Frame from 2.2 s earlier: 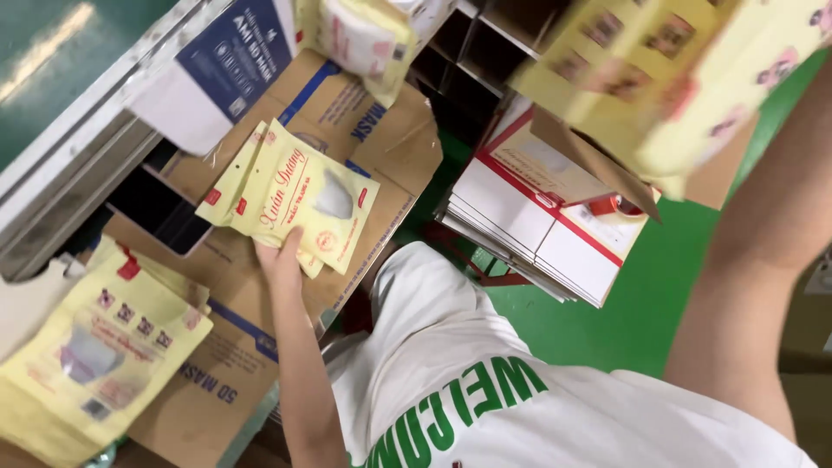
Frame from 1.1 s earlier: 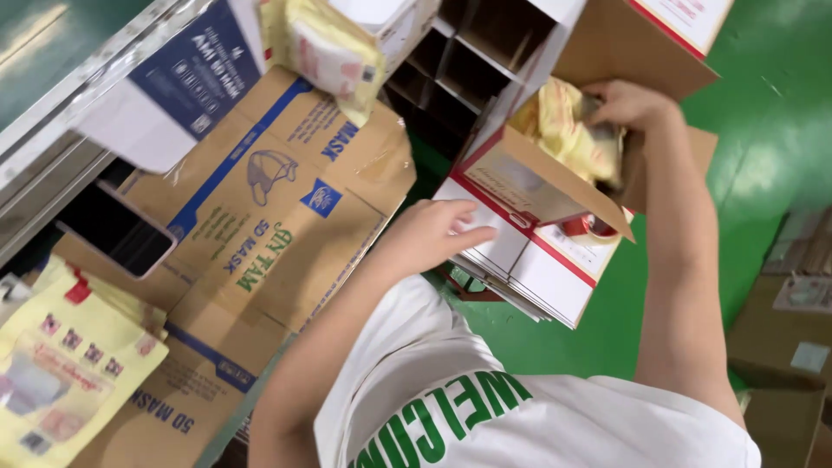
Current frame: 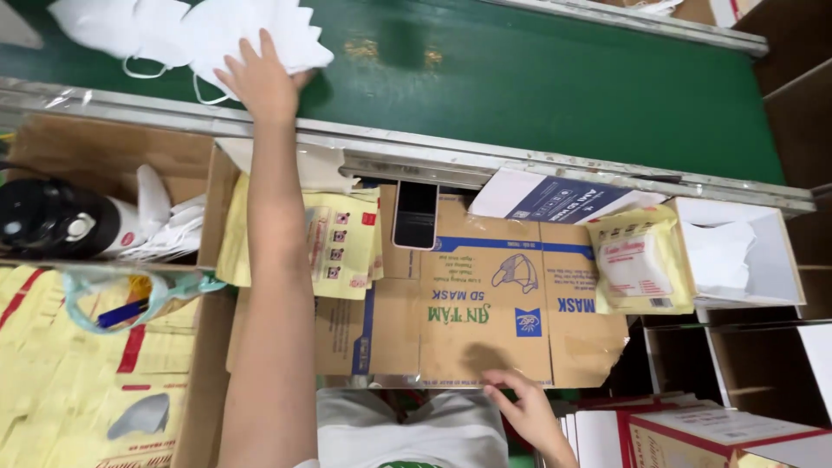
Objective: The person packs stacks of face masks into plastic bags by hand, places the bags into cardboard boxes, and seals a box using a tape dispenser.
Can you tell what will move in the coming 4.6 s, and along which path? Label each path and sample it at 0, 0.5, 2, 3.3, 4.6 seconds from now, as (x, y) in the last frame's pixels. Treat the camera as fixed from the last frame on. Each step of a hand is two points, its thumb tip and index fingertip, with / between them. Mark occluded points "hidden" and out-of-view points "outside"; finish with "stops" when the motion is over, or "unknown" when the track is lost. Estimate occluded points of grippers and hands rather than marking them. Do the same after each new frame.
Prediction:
stack of white masks: (260, 39) (478, 274) (459, 327) (479, 284) (478, 313)
single white mask: hidden hidden hidden (539, 356) outside
left hand: (318, 80)/(261, 23) (434, 267)/(434, 254) (444, 341)/(439, 305) (484, 300)/(460, 258) (473, 464)/(481, 450)
right hand: (488, 388)/(486, 372) (474, 329)/(494, 305) (486, 330)/(484, 309) (585, 349)/(583, 349) outside

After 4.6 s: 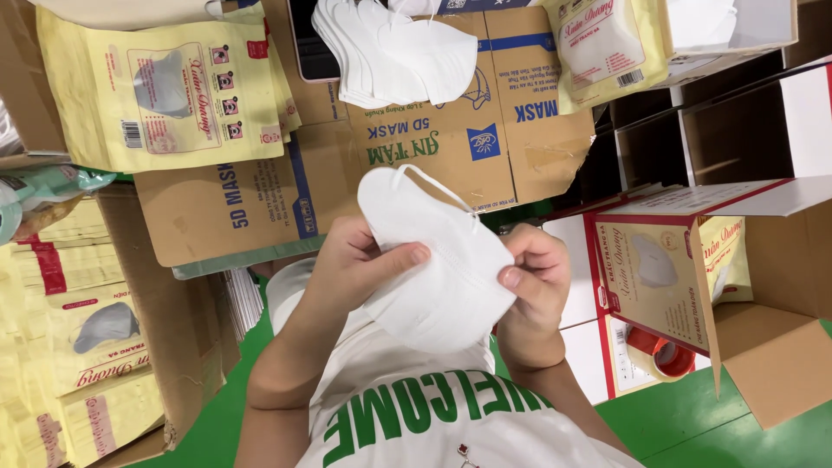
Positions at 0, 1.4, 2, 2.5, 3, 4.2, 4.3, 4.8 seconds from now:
single white mask: (435, 260) (432, 211) (404, 187) (398, 164) (468, 137) (400, 159) (403, 148) (407, 152)
left hand: (419, 254)/(427, 241) (388, 193)/(379, 174) (337, 156)/(337, 146) (347, 129)/(354, 156) (380, 142)/(365, 103) (127, 179)/(157, 139) (140, 185)/(175, 129) (65, 223)/(105, 124)
right hand: (508, 271)/(500, 262) (481, 223)/(508, 157) (462, 246)/(497, 171) (463, 235)/(496, 158) (465, 168)/(466, 149) (612, 127)/(602, 152) (597, 122)/(576, 147) (636, 125)/(615, 160)

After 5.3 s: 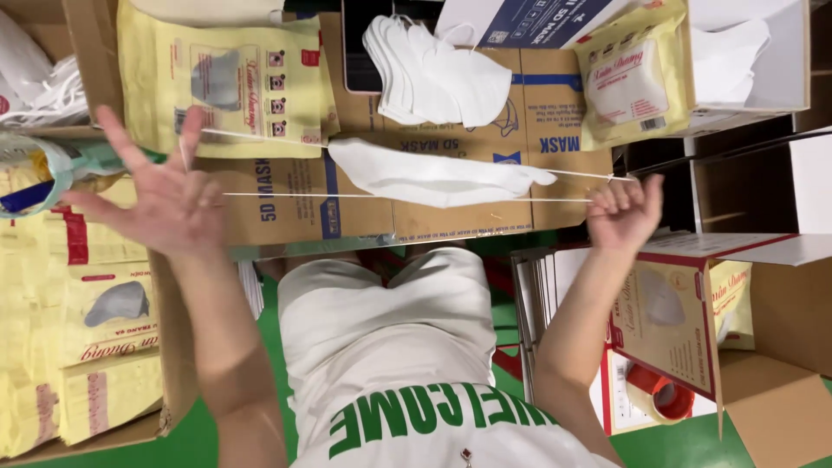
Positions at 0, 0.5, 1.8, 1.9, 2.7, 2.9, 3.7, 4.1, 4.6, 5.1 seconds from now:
single white mask: (435, 175) (435, 164) (432, 197) (432, 199) (419, 196) (414, 207) (424, 192) (612, 90) hidden hidden
left hand: (94, 186)/(139, 97) (204, 158)/(258, 89) (405, 196)/(395, 194) (404, 197)/(394, 195) (382, 211)/(375, 206) (368, 210)/(360, 204) (381, 208)/(375, 197) (387, 196)/(377, 159) (76, 66)/(49, 41) outside
right hand: (644, 169)/(623, 194) (543, 168)/(540, 158) (449, 211)/(439, 192) (450, 213)/(439, 194) (540, 177)/(525, 196) (577, 173)/(562, 194) (452, 224)/(454, 182) (619, 154)/(643, 137) (600, 113)/(612, 94) (523, 149)/(529, 127)

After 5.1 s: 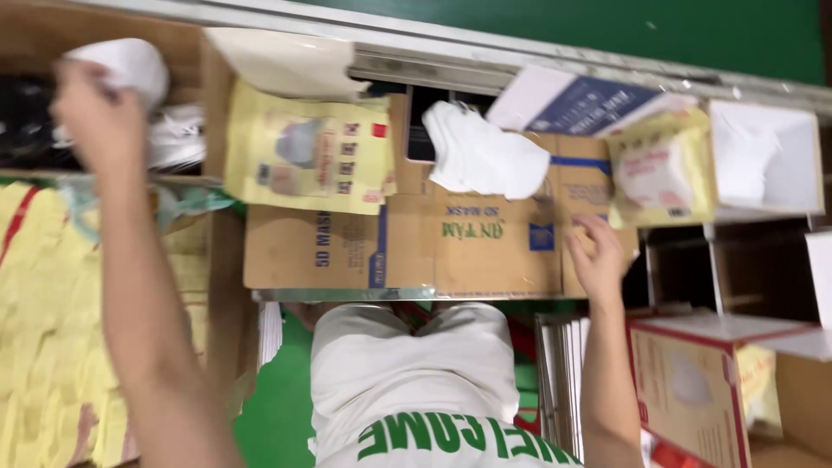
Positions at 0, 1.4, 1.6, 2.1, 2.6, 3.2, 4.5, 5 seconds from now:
stack of white masks: (484, 153) (449, 159) (427, 191) (439, 204) (466, 244) (453, 210) (492, 231) (508, 263)
single white mask: (123, 72) (377, 228) (395, 178) hidden hidden hidden hidden hidden
yellow plastic mask bag: (309, 152) (309, 152) (309, 152) (309, 152) (309, 152) (309, 152) (457, 165) (442, 278)
left hand: (122, 102)/(102, 75) (366, 232)/(376, 219) (397, 211)/(394, 198) (438, 242)/(436, 219) (459, 281)/(449, 221) (456, 250)/(454, 228) (456, 230)/(452, 224) (472, 295)/(464, 271)
right hand: (566, 234)/(572, 216) (457, 208)/(463, 177) (455, 243)/(461, 215) (466, 271)/(497, 230) (460, 276)/(493, 218) (478, 240)/(481, 221) (502, 243)/(514, 223) (502, 287)/(520, 244)

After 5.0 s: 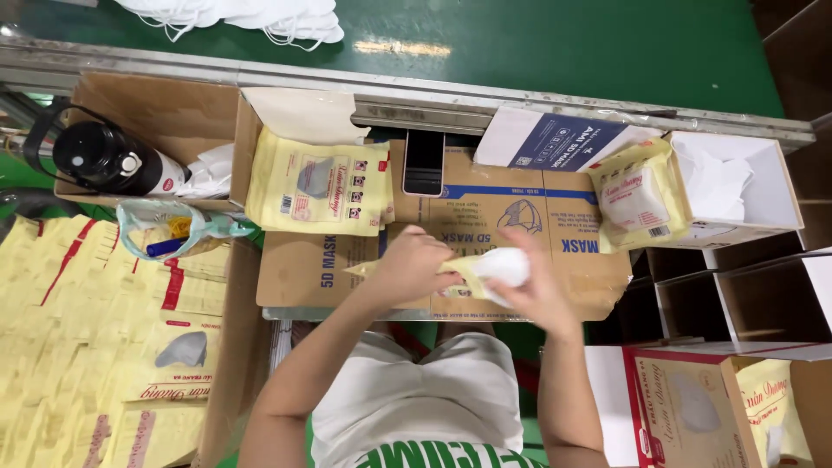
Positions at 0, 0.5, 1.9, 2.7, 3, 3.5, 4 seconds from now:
yellow plastic mask bag: (435, 276) (435, 285) (596, 140) (615, 168) stops
stack of white masks: (286, 18) (286, 18) outside (496, 206) (490, 208) (475, 211) (481, 205)
yellow plastic mask bag: (318, 185) (318, 185) (318, 185) (318, 185) (318, 185) (318, 185) (322, 166)
left hand: (460, 285)/(453, 265) (449, 265)/(440, 260) (417, 39)/outside (474, 265)/(461, 185) (484, 257)/(467, 195) (470, 240)/(462, 220) (373, 189)/(360, 178)
right hand: (489, 279)/(502, 236) (490, 292)/(480, 282) (570, 192)/(596, 157) (491, 248)/(507, 215) (474, 251)/(516, 204) (485, 240)/(494, 219) (493, 234)/(500, 220)

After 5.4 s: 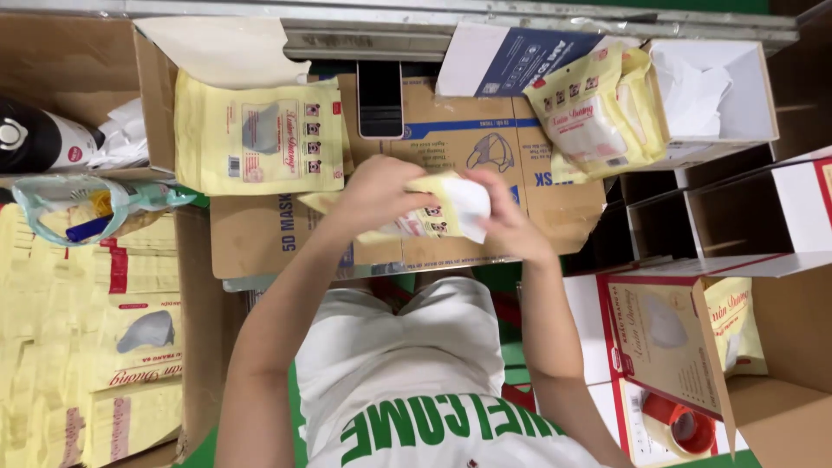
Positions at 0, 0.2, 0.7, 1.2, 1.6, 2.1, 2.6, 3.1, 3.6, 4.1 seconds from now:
yellow plastic mask bag: (397, 214) (411, 219) (413, 216) (457, 170) (556, 105) (571, 108) stops
stack of white masks: outside outside outside outside outside outside outside (442, 151) (448, 173) (453, 164)
left hand: (438, 206)/(424, 195) (443, 197)/(425, 189) (426, 178)/(428, 172) (413, 172)/(406, 159) (429, 231)/(424, 199) (261, 13)/outside outside (431, 198)/(396, 108) (440, 211)/(421, 149) (420, 191)/(408, 171)
right hand: (472, 221)/(474, 176) (464, 220)/(457, 203) (465, 213)/(466, 179) (493, 190)/(526, 138) (545, 129)/(553, 103) (440, 208)/(439, 202) (440, 200)/(440, 194) (457, 204)/(472, 167) (438, 214)/(482, 153) (460, 189)/(468, 173)

